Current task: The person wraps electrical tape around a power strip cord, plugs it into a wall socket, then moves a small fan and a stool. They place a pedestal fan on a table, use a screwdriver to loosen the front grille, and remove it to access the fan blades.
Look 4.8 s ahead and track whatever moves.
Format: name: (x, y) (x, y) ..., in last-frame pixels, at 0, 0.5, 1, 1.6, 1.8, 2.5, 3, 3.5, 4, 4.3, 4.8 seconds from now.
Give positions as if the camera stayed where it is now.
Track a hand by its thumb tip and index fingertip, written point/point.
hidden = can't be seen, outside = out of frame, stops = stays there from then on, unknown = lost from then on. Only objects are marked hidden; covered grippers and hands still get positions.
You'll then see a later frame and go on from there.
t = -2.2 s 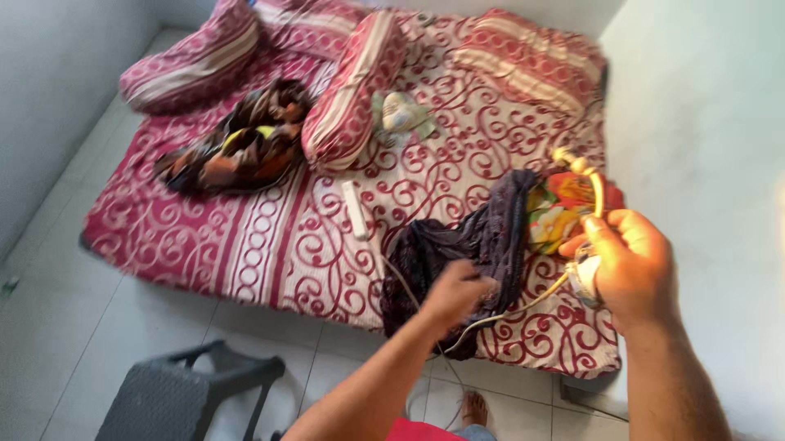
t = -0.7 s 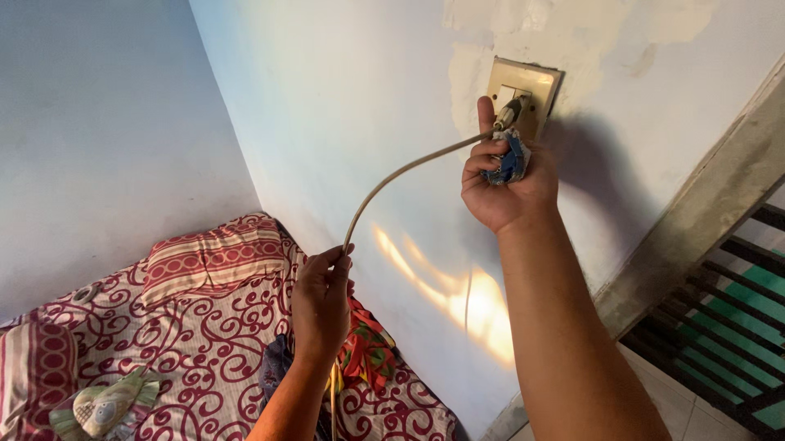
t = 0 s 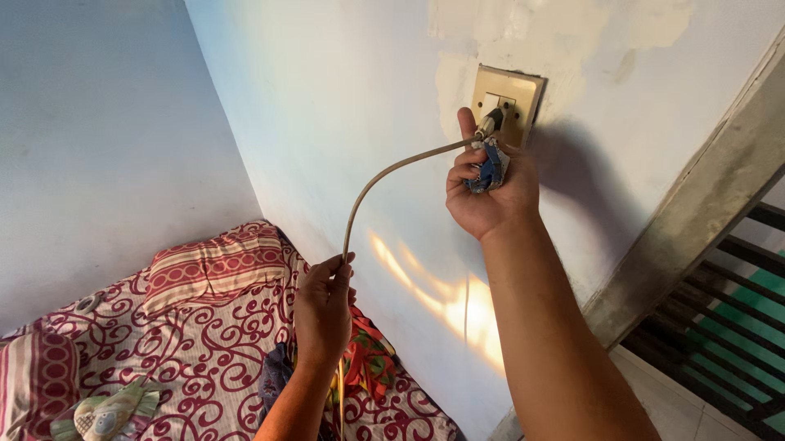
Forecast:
white power strip with cord and plug: (362, 198) (368, 199) (400, 217) (429, 302) (429, 302) hidden hidden hidden hidden hidden hidden
small blue patterned rag: (488, 168) (487, 149) (493, 165) (548, 401) outside outside (781, 319) (593, 193) (459, 154) (422, 134) (352, 106)
left hand: (345, 269)/(351, 256) (357, 272)/(361, 260) (377, 293)/(380, 283) (478, 403)/(467, 387) outside outside outside/(782, 298) (588, 178)/(590, 181) (448, 146)/(447, 148) (423, 135)/(423, 141) (341, 110)/(343, 116)
right hand: (491, 136)/(480, 116) (493, 126)/(485, 108) (502, 133)/(493, 114) (566, 399)/(557, 379) outside outside (766, 347)/(759, 345) (605, 196)/(594, 193) (463, 151)/(460, 153) (423, 121)/(421, 123) (364, 91)/(361, 91)

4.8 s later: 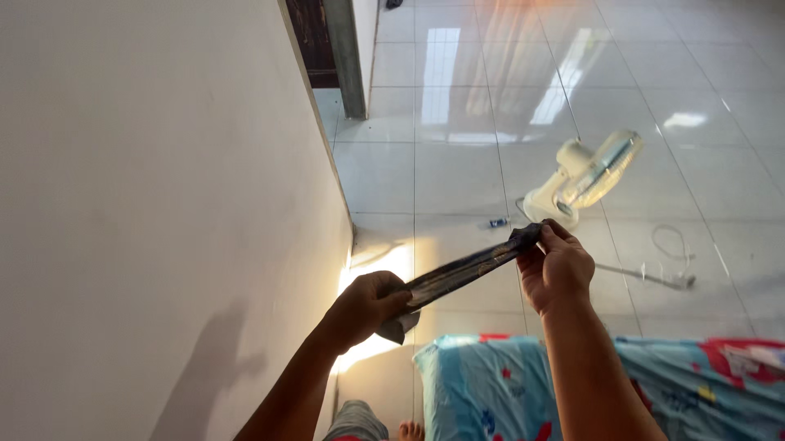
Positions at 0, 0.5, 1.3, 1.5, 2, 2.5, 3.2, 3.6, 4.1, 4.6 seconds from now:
small blue patterned rag: (464, 272) (433, 86) outside outside outside outside outside outside outside (5, 9)
left hand: (408, 292)/(409, 296) (408, 69)/(424, 67) outside outside outside outside outside outside outside outside
right hand: (550, 227)/(544, 217) (449, 102)/(459, 97) outside outside outside outside outside outside outside outside/(2, 10)

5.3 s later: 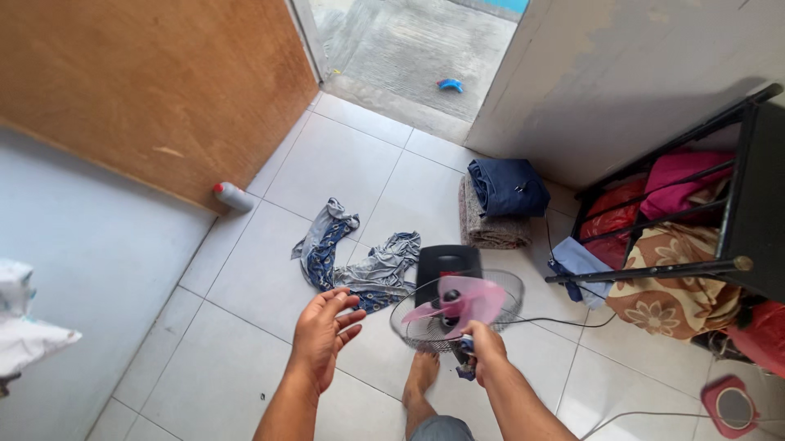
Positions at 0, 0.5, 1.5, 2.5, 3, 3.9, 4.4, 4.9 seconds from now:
small blue patterned rag: (465, 356) outside outside outside outside outside outside outside
small black fan with pink blades: (451, 300) (285, 345) outside outside outside outside outside outside
left hand: (339, 295)/(347, 292) outside/(264, 427) outside unknown
right hand: (465, 328)/(468, 335) (295, 411)/(315, 408) outside outside outside unknown

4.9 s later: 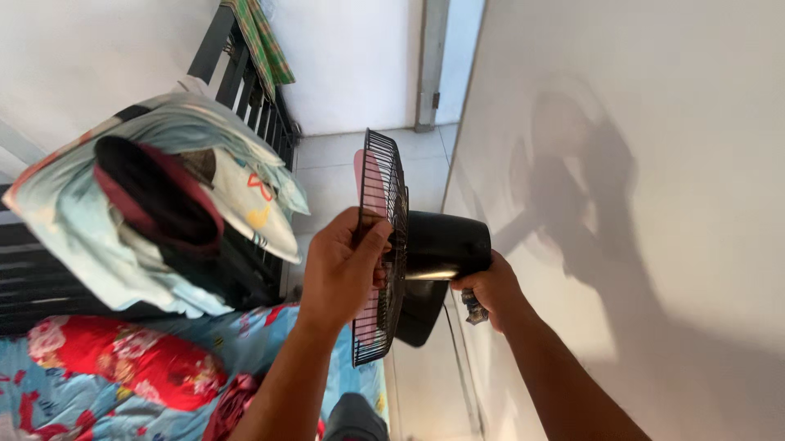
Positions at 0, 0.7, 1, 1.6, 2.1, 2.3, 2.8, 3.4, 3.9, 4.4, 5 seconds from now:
small blue patterned rag: (473, 305) (425, 100) (421, 58) (473, 36) (533, 46) (568, 45) (633, 39) (643, 102) (650, 125) (672, 113) (727, 89)
small black fan with pink blades: (407, 255) (397, 126) (396, 96) (473, 82) (519, 102) (541, 106) (592, 131) (597, 175) (592, 191) (610, 191) (626, 172)
left hand: (384, 227)/(387, 231) (379, 3)/(382, 8) outside outside outside outside (643, 22)/(641, 26) (664, 85)/(661, 86) (672, 112)/(669, 115) (676, 108)/(697, 112) (686, 87)/(685, 87)
right hand: (453, 282)/(461, 262) (415, 86)/(421, 79) (414, 47)/(422, 43) (475, 24)/(485, 26) (536, 38)/(538, 42) (574, 37)/(579, 44) (655, 32)/(638, 41) (659, 106)/(652, 104) (663, 133)/(659, 128) (683, 119)/(679, 115) (731, 92)/(728, 87)

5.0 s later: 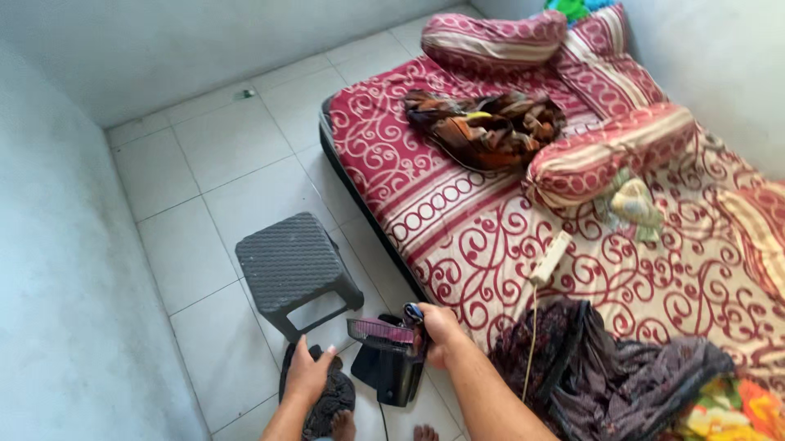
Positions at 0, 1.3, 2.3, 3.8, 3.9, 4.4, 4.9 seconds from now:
small blue patterned rag: (415, 315) (359, 299) outside hidden hidden outside outside
small black fan with pink blades: (390, 353) (405, 363) (405, 363) hidden hidden hidden hidden
dark gray plastic stool: (296, 272) (290, 260) outside outside outside outside outside
left hand: (332, 349)/(302, 338) (284, 256)/(266, 266) outside outside outside outside outside
right hand: (415, 306)/(417, 317) (364, 300)/(362, 293) outside unknown

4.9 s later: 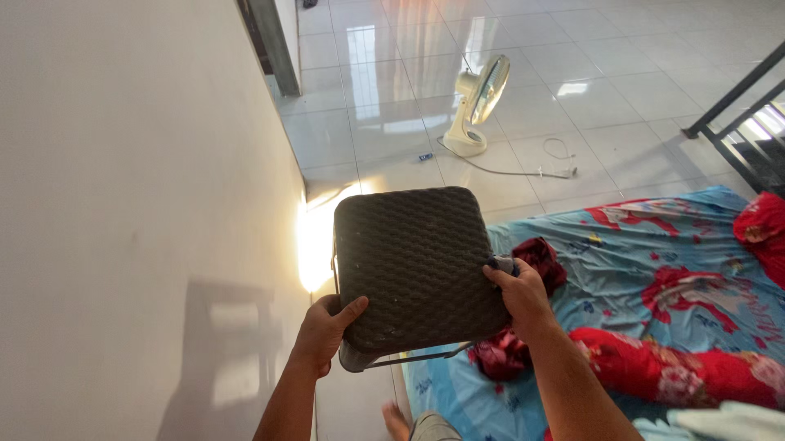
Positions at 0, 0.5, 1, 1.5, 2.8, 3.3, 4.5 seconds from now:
small blue patterned rag: (504, 266) (443, 113) (471, 74) (491, 60) (489, 47) hidden hidden
dark gray plastic stool: (417, 272) (372, 124) (384, 67) (414, 38) (424, 60) (362, 36) outside
white fan with pale blue blades: (477, 103) (477, 103) (477, 103) (477, 103) (478, 98) (438, 57) (194, 3)
left hand: (363, 297)/(356, 304) (341, 135)/(343, 153) (380, 72)/(370, 89) (412, 42)/(405, 59) (431, 59)/(422, 76) (369, 41)/(363, 59) outside/(133, 20)
right hand: (488, 267)/(488, 262) (434, 114)/(438, 117) (462, 69)/(467, 68) (491, 58)/(486, 59) (492, 60)/(473, 59) (429, 6)/(429, 2) outside

